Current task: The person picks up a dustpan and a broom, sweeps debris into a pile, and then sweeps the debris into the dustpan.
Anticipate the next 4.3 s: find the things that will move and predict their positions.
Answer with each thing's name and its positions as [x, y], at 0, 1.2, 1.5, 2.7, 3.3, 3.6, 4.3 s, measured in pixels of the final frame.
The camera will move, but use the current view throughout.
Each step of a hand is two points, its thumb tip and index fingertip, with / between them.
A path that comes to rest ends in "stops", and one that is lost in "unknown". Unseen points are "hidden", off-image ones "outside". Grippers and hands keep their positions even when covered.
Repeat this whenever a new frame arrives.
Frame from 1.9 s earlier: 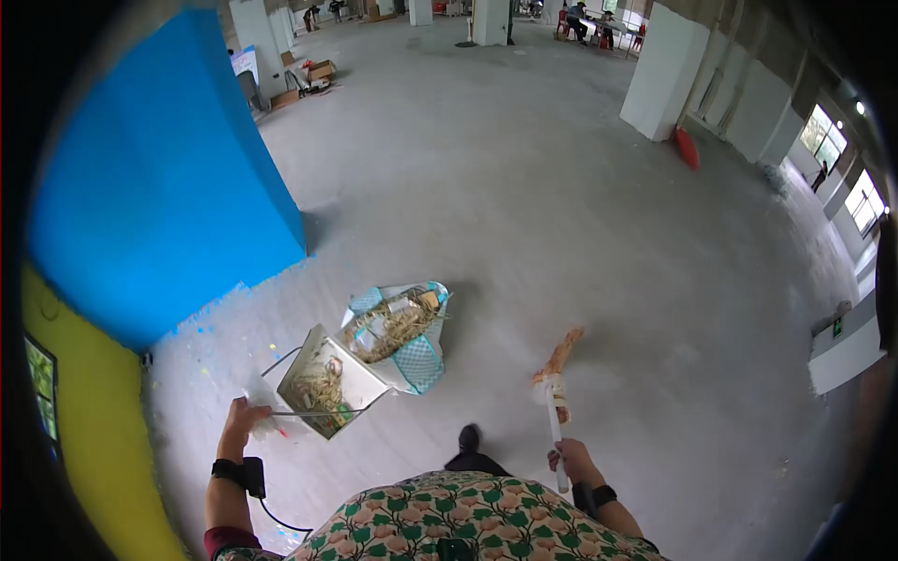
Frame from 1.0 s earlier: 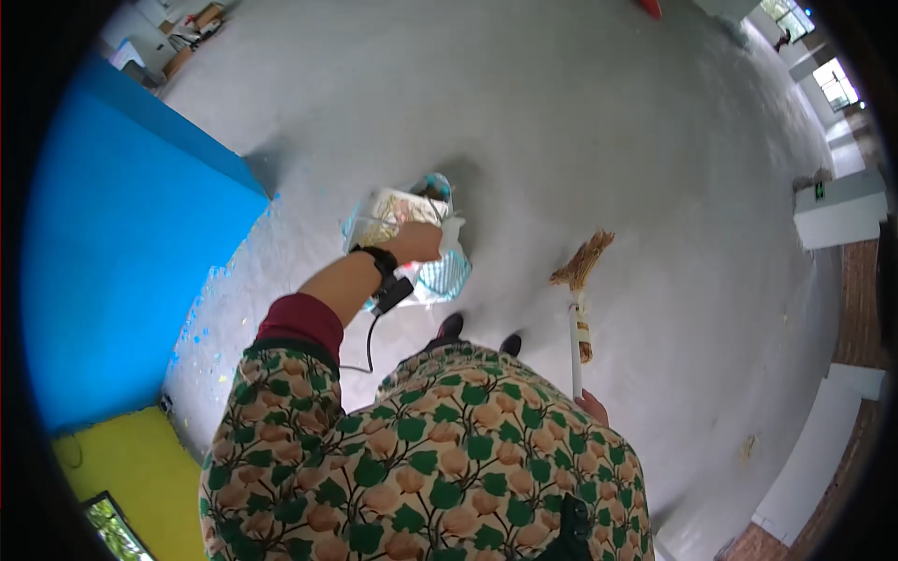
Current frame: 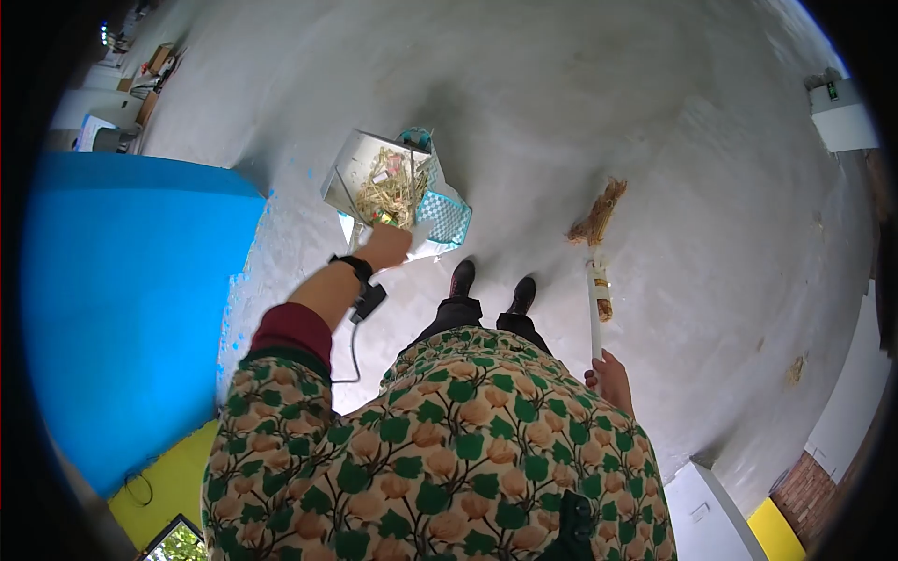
white long-handled dustpan: [376, 180] [377, 183] [375, 188] [357, 236] [315, 262] [336, 235] [381, 177]
left hand: [401, 259]/[397, 250] [444, 305]/[443, 298] [438, 321]/[432, 315] [421, 295]/[406, 282] [336, 203]/[319, 189] [353, 184]/[339, 173] [374, 198]/[355, 191]
right hand: [597, 362]/[598, 351] [599, 362]/[602, 351] [599, 365]/[603, 352] [602, 366]/[605, 353] [595, 371]/[602, 356] [594, 377]/[597, 364] [582, 378]/[586, 375]

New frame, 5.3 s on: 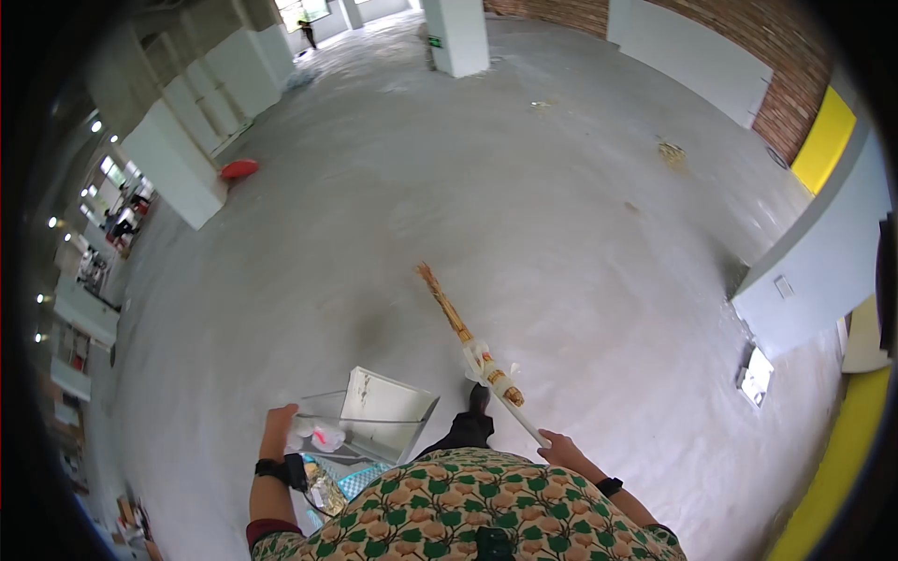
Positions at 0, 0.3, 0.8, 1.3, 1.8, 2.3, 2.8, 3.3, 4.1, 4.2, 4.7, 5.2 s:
white long-handled dustpan: [384, 414] [357, 361] [329, 245] [390, 218] [439, 185] [529, 133] [567, 144] [603, 123] [668, 153] [675, 157] [670, 163] [675, 141]
straw broom with white handle: [481, 365] [462, 345] [463, 249] [555, 125] [589, 107] [627, 122] [659, 91] [688, 108] [723, 122] [724, 121] [717, 118] [698, 103]
left hand: [294, 410]/[294, 418] [303, 347]/[302, 354] [286, 194]/[284, 206] [326, 166]/[327, 176] [424, 134]/[423, 139] [498, 102]/[495, 109] [538, 92]/[534, 97] [596, 87]/[591, 90] [653, 117]/[649, 119] [660, 120]/[657, 124] [666, 139]/[664, 143] [693, 134]/[689, 138]
right hand: [541, 450]/[543, 431] [511, 455]/[517, 438] [404, 386]/[442, 381] [566, 177]/[579, 191] [614, 124]/[624, 144] [659, 143]/[663, 155] [692, 107]/[691, 115] [712, 117]/[712, 125] [758, 143]/[755, 147] [760, 141]/[756, 145] [753, 133]/[750, 137] [737, 116]/[731, 118]

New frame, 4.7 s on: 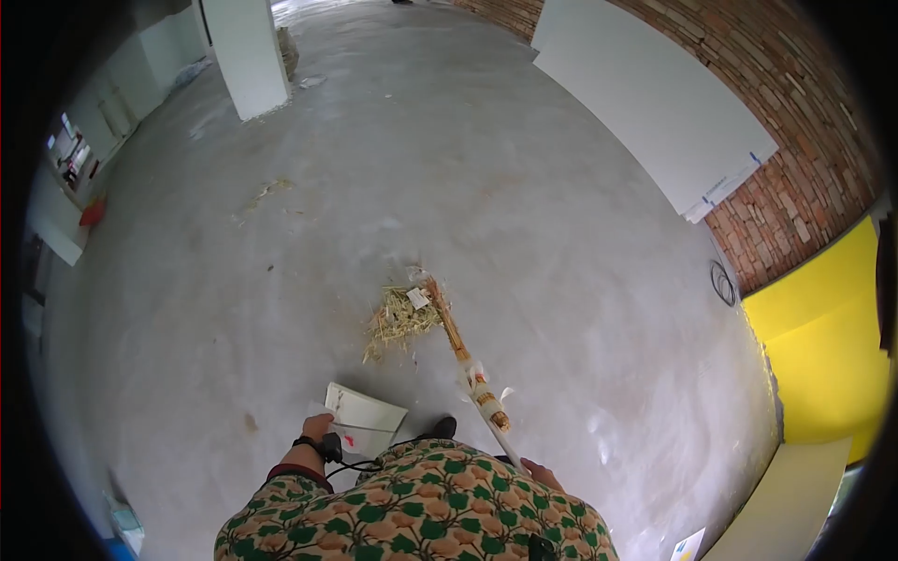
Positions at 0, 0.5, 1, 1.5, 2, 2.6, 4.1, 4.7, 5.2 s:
white long-handled dustpan: [363, 421] [389, 381] [418, 414] [435, 432] [431, 440] [433, 448] stops
straw broom with white handle: [477, 381] [454, 323] [458, 325] [460, 343] [436, 364] [419, 371] [428, 389] [456, 394] [460, 398]
left hand: [330, 423]/[332, 421] [374, 430]/[370, 430] [396, 439]/[399, 444] [443, 458]/[439, 467] [446, 475]/[443, 474] [469, 498]/[474, 496] [511, 516]/[515, 514] [503, 510]/[507, 508] [499, 509]/[503, 508]
right hand: [521, 476]/[524, 459] [555, 372]/[545, 359] [558, 338]/[548, 330] [565, 329]/[551, 323] [536, 343]/[519, 338] [516, 335]/[503, 333] [498, 349]/[486, 350] [528, 350]/[511, 352] [535, 347]/[519, 350]

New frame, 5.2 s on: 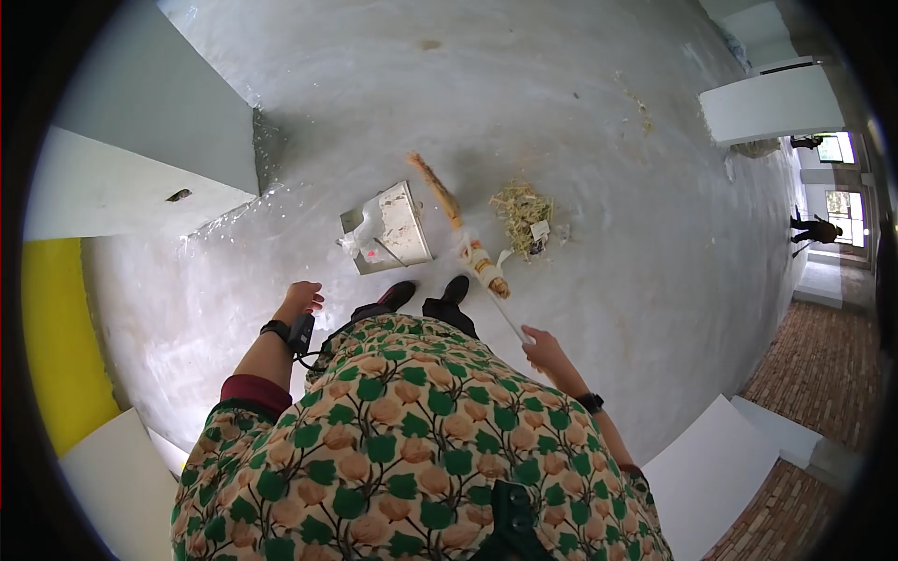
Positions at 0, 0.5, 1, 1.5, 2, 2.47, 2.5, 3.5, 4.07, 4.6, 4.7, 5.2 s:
white long-handled dustpan: [387, 229] [387, 227] [379, 228] [364, 238] [371, 236] [371, 243] [371, 243] [371, 243] [371, 243] [371, 243] [371, 243] [360, 240]
straw broom with white handle: [476, 257] [449, 253] [481, 242] [429, 252] [434, 255] [501, 247] [504, 243] [469, 273] [452, 277] [425, 265] [414, 270] [414, 270]
left hand: [318, 284]/[318, 290] [354, 241]/[347, 230] [356, 244]/[347, 236] [340, 255]/[330, 253] [331, 259]/[325, 253] [310, 285]/[309, 294] [310, 287]/[308, 296] [310, 280]/[311, 285] [319, 284]/[319, 288] [316, 288]/[316, 292] [316, 291]/[316, 295] [324, 275]/[316, 273]
right hand: [526, 347]/[521, 331] [519, 353]/[514, 334] [527, 346]/[527, 331] [490, 329]/[483, 315] [485, 337]/[480, 322] [522, 340]/[520, 327] [523, 334]/[521, 323] [515, 383]/[515, 366] [509, 368]/[503, 353] [489, 336]/[481, 324] [499, 352]/[489, 338] [490, 347]/[481, 332]

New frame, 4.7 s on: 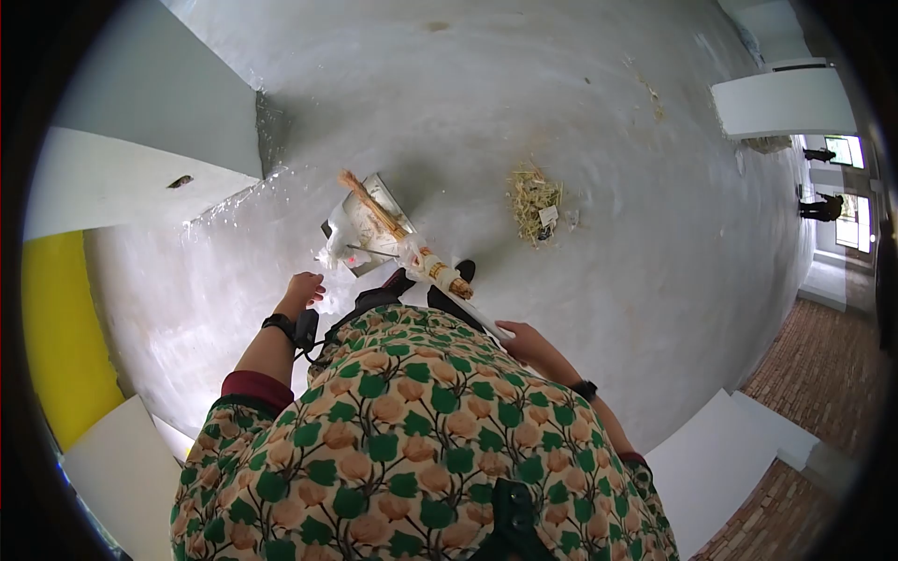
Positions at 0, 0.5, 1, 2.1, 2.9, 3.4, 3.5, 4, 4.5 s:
white long-handled dustpan: [368, 226] [365, 224] [370, 223] [340, 247] [337, 248] [343, 250] stops
straw broom with white handle: [421, 257] [421, 257] [488, 275] [402, 268] [379, 279] [512, 199] [528, 198] [499, 222] [484, 239]
left hand: [320, 277]/[320, 281] [328, 261]/[320, 259] [342, 252]/[331, 243] [303, 286]/[295, 283] [306, 287]/[295, 283] [296, 286]/[285, 283] [293, 290]/[284, 287] [296, 296]/[289, 295] [305, 275]/[300, 277]
right hand: [507, 342]/[497, 327] [497, 337]/[489, 321] [545, 386]/[543, 373] [485, 337]/[477, 321] [484, 347]/[473, 332] [546, 302]/[545, 283] [548, 289]/[545, 275] [533, 336]/[532, 315] [518, 333]/[515, 316]

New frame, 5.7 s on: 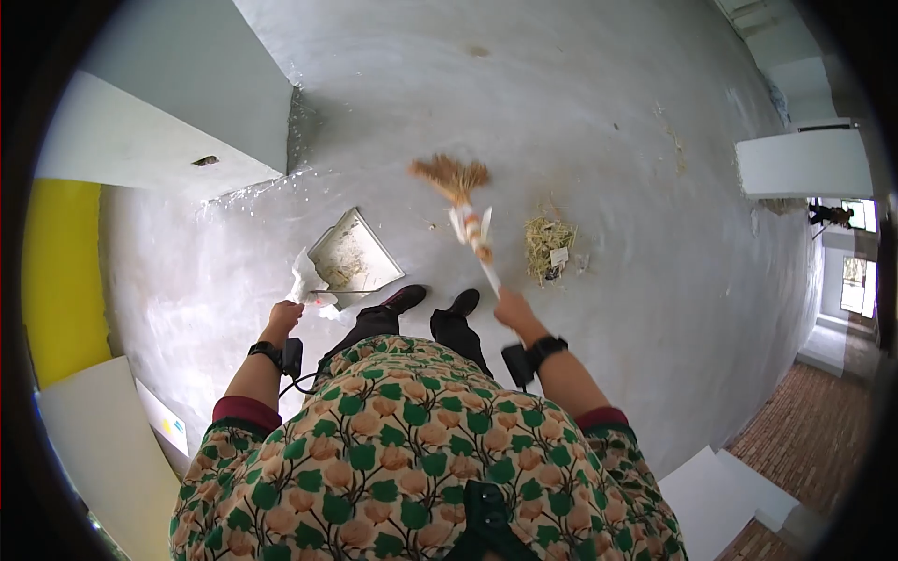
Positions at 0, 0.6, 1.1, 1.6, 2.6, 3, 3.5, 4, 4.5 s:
straw broom with white handle: [470, 223] [452, 163] [482, 257] [358, 176] [487, 258] [489, 184] [475, 269] [503, 232] [492, 258]
left hand: [302, 306]/[300, 312] [303, 314]/[302, 317] [325, 342]/[326, 347] [320, 350]/[321, 354] [319, 326]/[320, 330] [319, 328]/[320, 332] [325, 332]/[326, 336] [323, 320]/[323, 322] [311, 302]/[299, 299]
right hand: [501, 304]/[501, 298] [501, 243]/[499, 235] [563, 368]/[570, 372] [457, 234]/[463, 230] [576, 341]/[577, 330] [561, 269]/[556, 266] [552, 352]/[548, 338] [546, 319]/[540, 317] [566, 372]/[562, 357]

